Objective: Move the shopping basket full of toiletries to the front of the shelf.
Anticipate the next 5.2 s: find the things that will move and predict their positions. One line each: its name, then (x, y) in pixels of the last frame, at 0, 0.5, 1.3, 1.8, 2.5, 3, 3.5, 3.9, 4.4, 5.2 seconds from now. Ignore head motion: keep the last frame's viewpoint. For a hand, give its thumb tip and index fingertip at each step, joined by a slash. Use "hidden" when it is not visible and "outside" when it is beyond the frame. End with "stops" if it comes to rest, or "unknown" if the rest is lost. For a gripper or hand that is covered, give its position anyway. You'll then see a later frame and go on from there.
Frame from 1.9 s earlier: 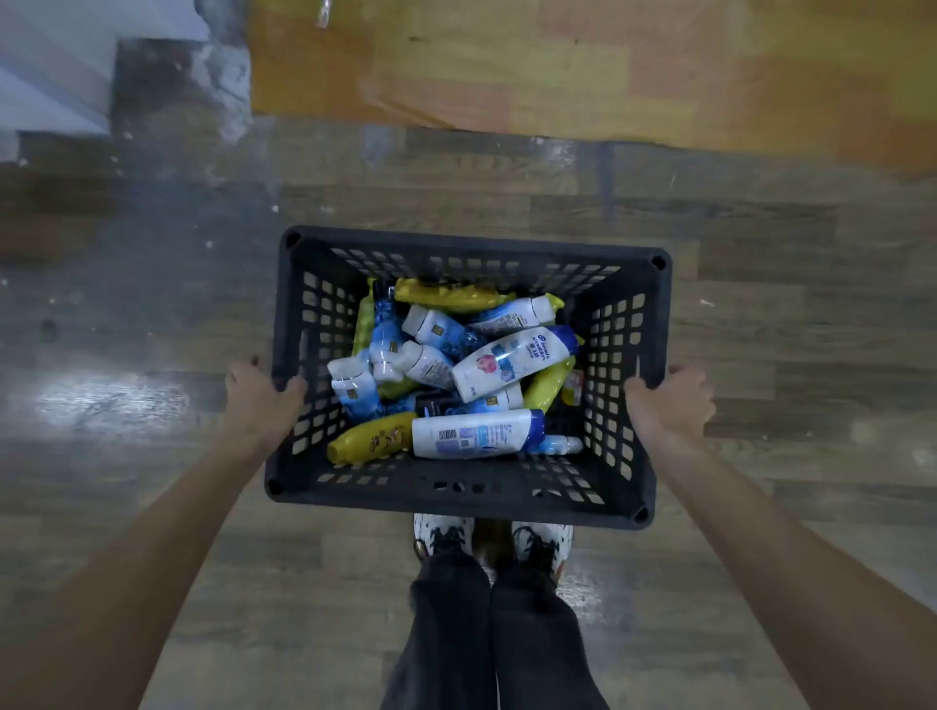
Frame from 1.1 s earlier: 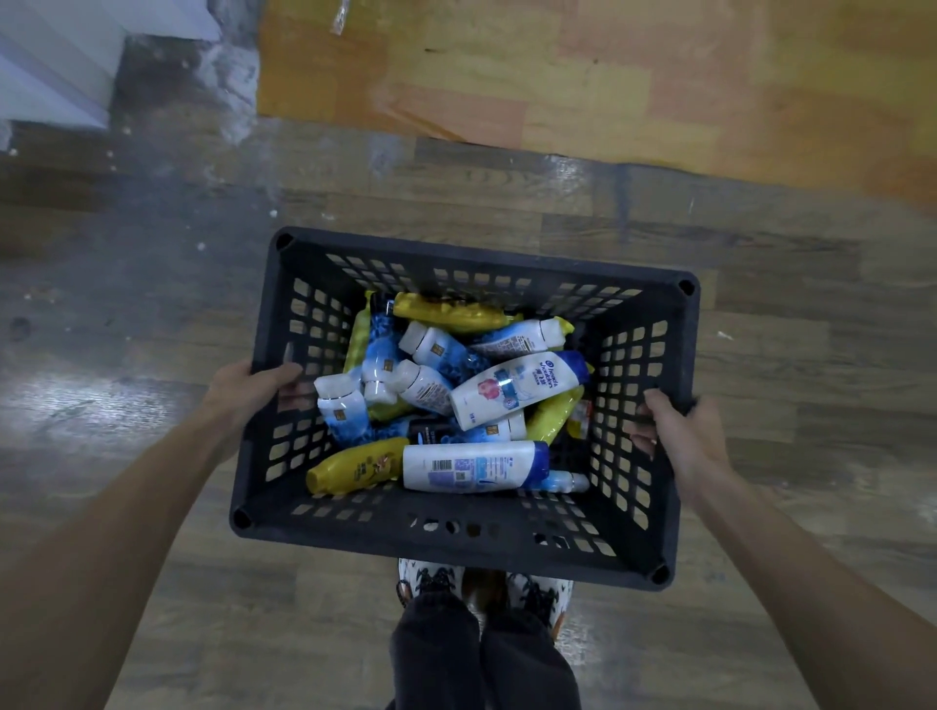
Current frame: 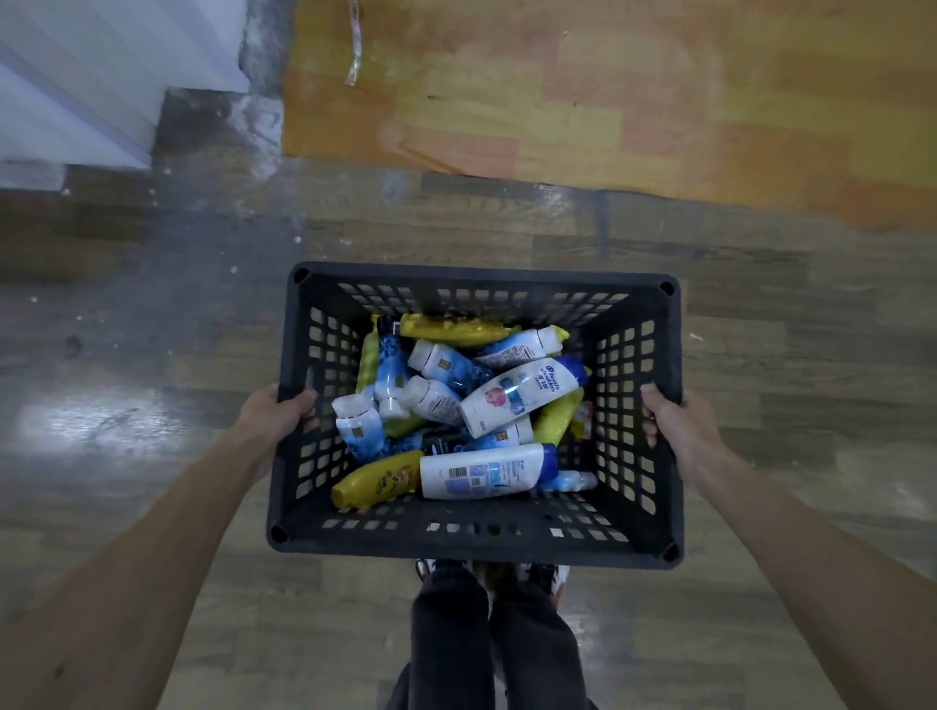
black plastic basket: (480, 416) (422, 395) hidden hidden hidden hidden hidden hidden hidden hidden
white shampoo bottle with blue cap: (488, 471) (495, 689) hidden hidden hidden hidden hidden hidden hidden hidden
white shampoo bottle with blue cap: (521, 395) (617, 285) hidden hidden hidden hidden hidden hidden hidden hidden
blue-black bottle with white cap: (438, 401) (191, 362) hidden hidden hidden hidden hidden hidden hidden hidden
blue-black bottle with white cap: (480, 436) (454, 521) hidden hidden hidden hidden hidden hidden hidden hidden
blue-black bottle with white cap: (451, 367) (241, 186) hidden hidden hidden hidden hidden hidden hidden hidden
blue-black bottle with white cap: (517, 348) (568, 49) hidden hidden hidden hidden hidden hidden hidden hidden
left hand: (311, 393)/(316, 397) outside unknown
right hand: (646, 389)/(646, 404) outside unknown

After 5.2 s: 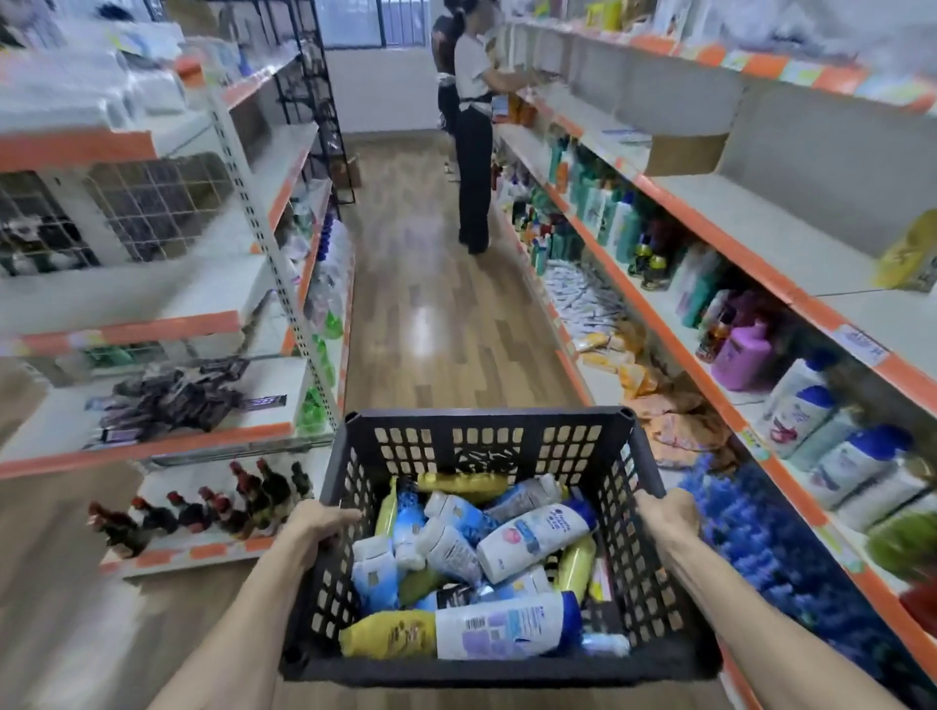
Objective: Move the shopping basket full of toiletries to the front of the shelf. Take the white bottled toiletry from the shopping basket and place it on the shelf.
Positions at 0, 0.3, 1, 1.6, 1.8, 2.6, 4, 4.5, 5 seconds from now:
black plastic basket: (495, 547) (483, 457) (539, 356) (602, 416) (621, 449) (628, 542) (622, 581) (629, 569) (629, 569)
white shampoo bottle with blue cap: (507, 628) (491, 510) (522, 387) (564, 431) (577, 464) (599, 557) (595, 594) (602, 581) (602, 581)
white shampoo bottle with blue cap: (534, 540) (518, 452) (569, 368) (628, 456) (640, 492) (654, 578) (642, 613) (646, 598) (646, 598)
blue-black bottle with white cap: (452, 553) (449, 466) (520, 355) (599, 409) (610, 438) (620, 523) (615, 561) stops
blue-black bottle with white cap: (501, 590) (481, 478) (530, 351) (585, 399) (601, 433) (627, 532) (616, 574) (622, 567) (622, 567)
blue-black bottle with white cap: (463, 517) (460, 440) (538, 347) (625, 414) (637, 445) (643, 528) (634, 565) (638, 559) (638, 559)
blue-black bottle with white cap: (523, 499) (510, 424) (576, 351) (656, 446) (669, 482) (677, 564) (660, 601) (664, 589) (664, 589)
left hand: (365, 521)/(344, 527) (378, 408)/(364, 415) (489, 282)/(477, 281) (598, 323)/(587, 313) (614, 350)/(603, 339) (628, 443)/(619, 437) unknown
right hand: (635, 497)/(643, 512) (595, 402)/(605, 414) (636, 353)/(632, 362) (683, 459)/(669, 466) (709, 507)/(695, 507) (710, 624)/(698, 629) (685, 635)/(680, 645) (635, 570)/(650, 571) (645, 552)/(654, 555)

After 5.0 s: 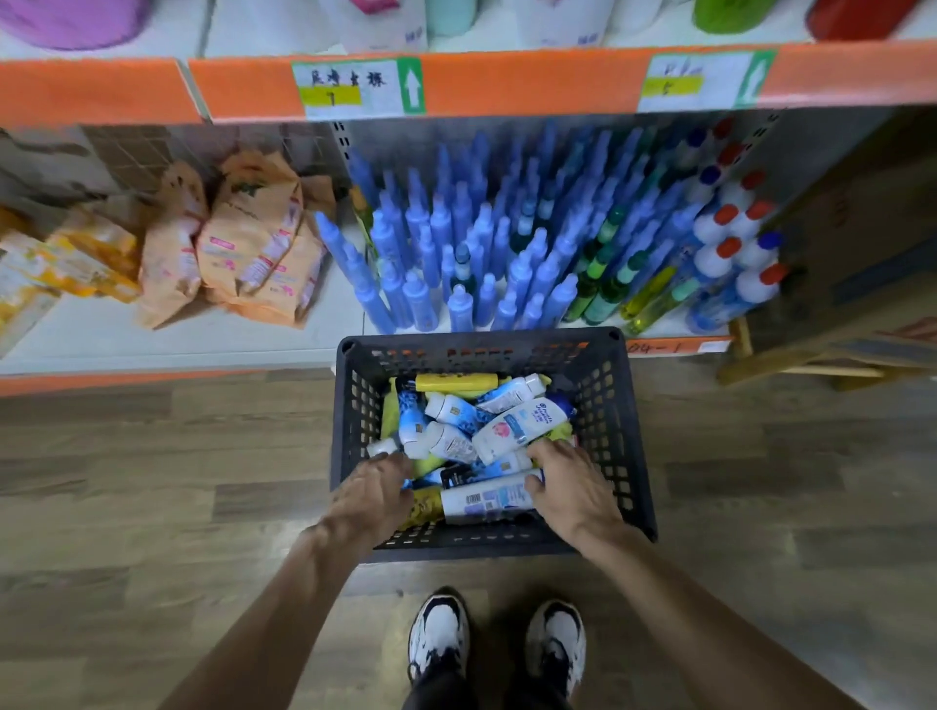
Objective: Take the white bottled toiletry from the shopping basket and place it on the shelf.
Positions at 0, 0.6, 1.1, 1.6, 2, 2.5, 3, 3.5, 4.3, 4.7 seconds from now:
white shampoo bottle with blue cap: (492, 496) (492, 496) (492, 496) (502, 494) (501, 479) (465, 461) hidden hidden hidden hidden
white shampoo bottle with blue cap: (521, 427) (521, 427) (518, 431) (520, 428) (522, 414) (563, 369) hidden hidden hidden hidden
left hand: (405, 484)/(412, 470) (438, 442)/(432, 419) (451, 436)/(443, 408) (493, 514)/(486, 464) (480, 481)/(492, 446) (445, 498)/(434, 451) unknown
right hand: (525, 471)/(526, 448) (542, 440)/(535, 404) (530, 440)/(508, 406) (522, 443)/(509, 409) (514, 433)/(522, 397) (538, 393)/(575, 346) unknown

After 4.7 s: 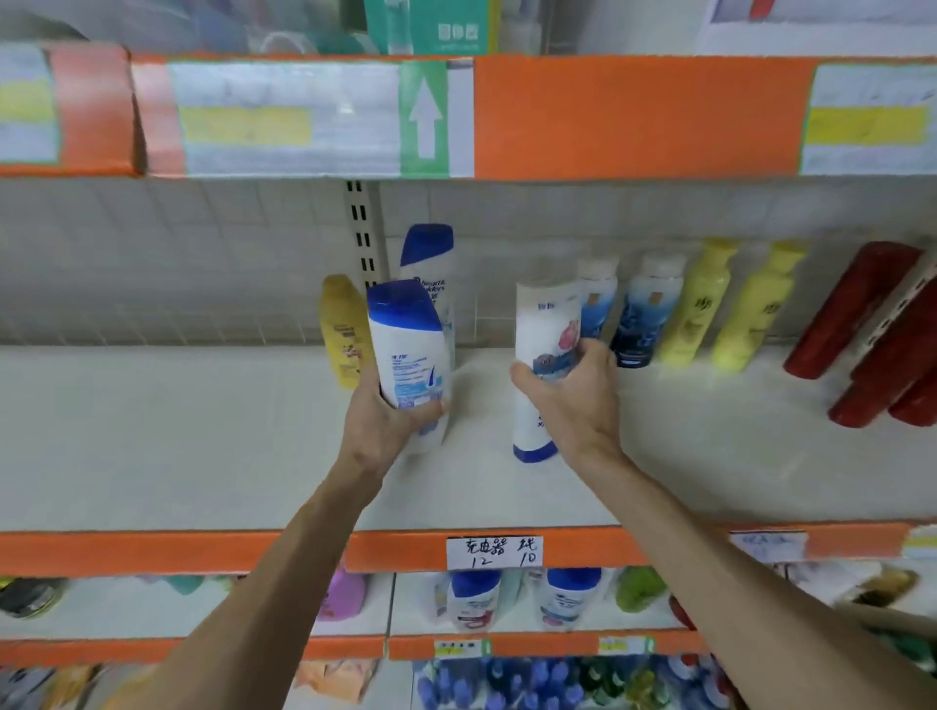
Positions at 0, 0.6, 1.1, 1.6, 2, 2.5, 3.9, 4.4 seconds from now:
white shampoo bottle with blue cap: (410, 363) (427, 348) (423, 341) (420, 351) (424, 335) (427, 321) stops
white shampoo bottle with blue cap: (545, 370) (548, 367) (550, 366) (543, 367) (546, 365) (554, 382) (450, 399) (455, 403)
left hand: (447, 406)/(421, 375) (459, 395)/(436, 357) (446, 407)/(395, 374) (469, 405)/(415, 358) (464, 383)/(416, 361) (417, 433)/(379, 395) (265, 495)/(272, 485) (274, 505)/(273, 499)
right hand: (511, 367)/(559, 350) (510, 424)/(554, 393) (504, 418)/(553, 389) (506, 421)/(553, 391) (506, 420)/(553, 391) (545, 445)/(575, 406) (390, 480)/(404, 418) (395, 483)/(411, 424)

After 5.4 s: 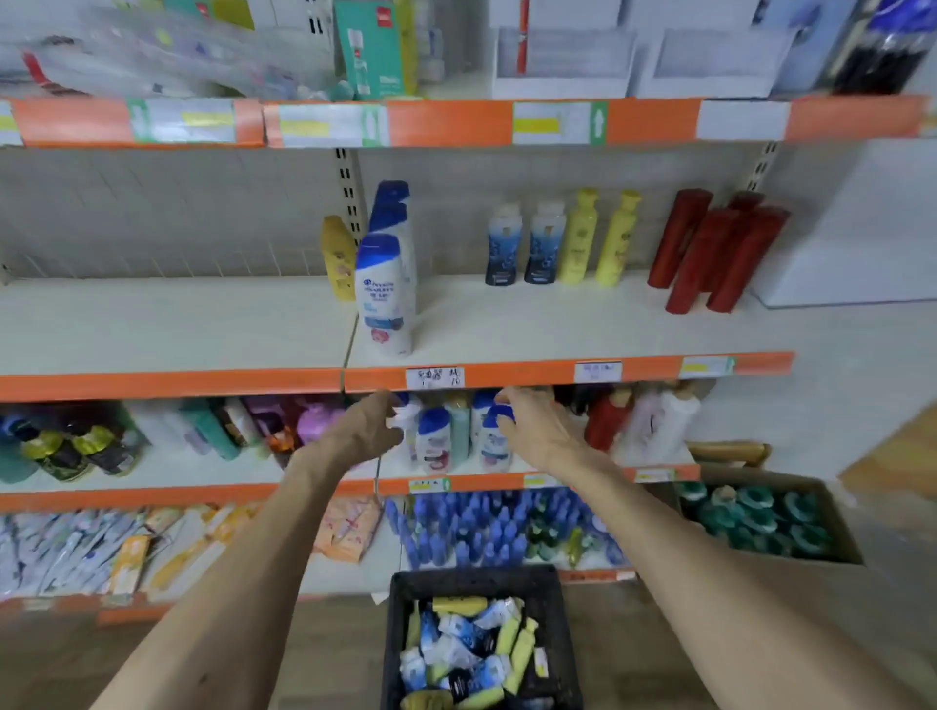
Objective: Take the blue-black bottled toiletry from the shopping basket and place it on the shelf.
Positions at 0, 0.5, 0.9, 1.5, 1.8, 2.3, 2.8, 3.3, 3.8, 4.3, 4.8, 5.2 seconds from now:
blue-black bottle with white cap: hidden hidden hidden (467, 664) (463, 661) (463, 656) (499, 588) (514, 356) (490, 288) (501, 268) (505, 270) (500, 275)
blue-black bottle with white cap: (477, 678) (477, 678) (477, 678) (477, 678) (482, 683) (490, 675) (563, 571) (627, 335) (586, 269) (564, 259) (557, 265) (555, 268)
left hand: (397, 431)/(394, 401) (424, 513)/(420, 472) (454, 590)/(451, 569) (460, 664)/(462, 646) (458, 670)/(452, 640) (465, 655)/(453, 639) (498, 572)/(480, 550) (526, 329)/(505, 300) (505, 246)/(479, 234) (515, 239)/(502, 221) (520, 240)/(510, 222) (522, 235)/(525, 220)
right hand: (504, 413)/(502, 401) (555, 502)/(559, 516) (527, 586)/(530, 599) (503, 667)/(504, 652) (498, 686)/(500, 670) (496, 673)/(502, 658) (559, 565)/(569, 548) (617, 322)/(632, 305) (587, 248)/(600, 236) (562, 237)/(570, 231) (552, 239)/(560, 228) (553, 242)/(562, 234)

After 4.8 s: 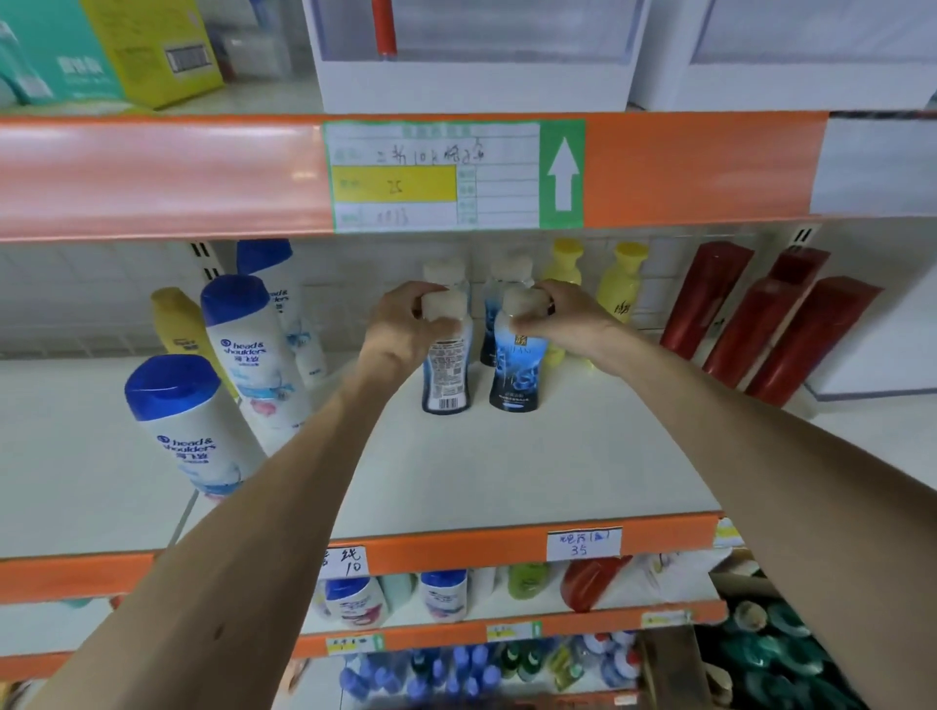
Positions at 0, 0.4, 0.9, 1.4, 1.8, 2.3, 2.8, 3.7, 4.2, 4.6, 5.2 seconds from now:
left hand: (457, 325)/(444, 294) (461, 317)/(466, 293) (452, 355)/(433, 326) (454, 344)/(438, 324) (453, 350)/(440, 327) (457, 352)/(425, 312) (422, 471)/(405, 446) outside outside outside outside
right hand: (507, 323)/(522, 301) (509, 327)/(524, 311) (513, 326)/(524, 308) (516, 322)/(517, 297) (515, 322)/(516, 299) (522, 328)/(533, 301) (569, 379)/(587, 364) outside outside outside outside

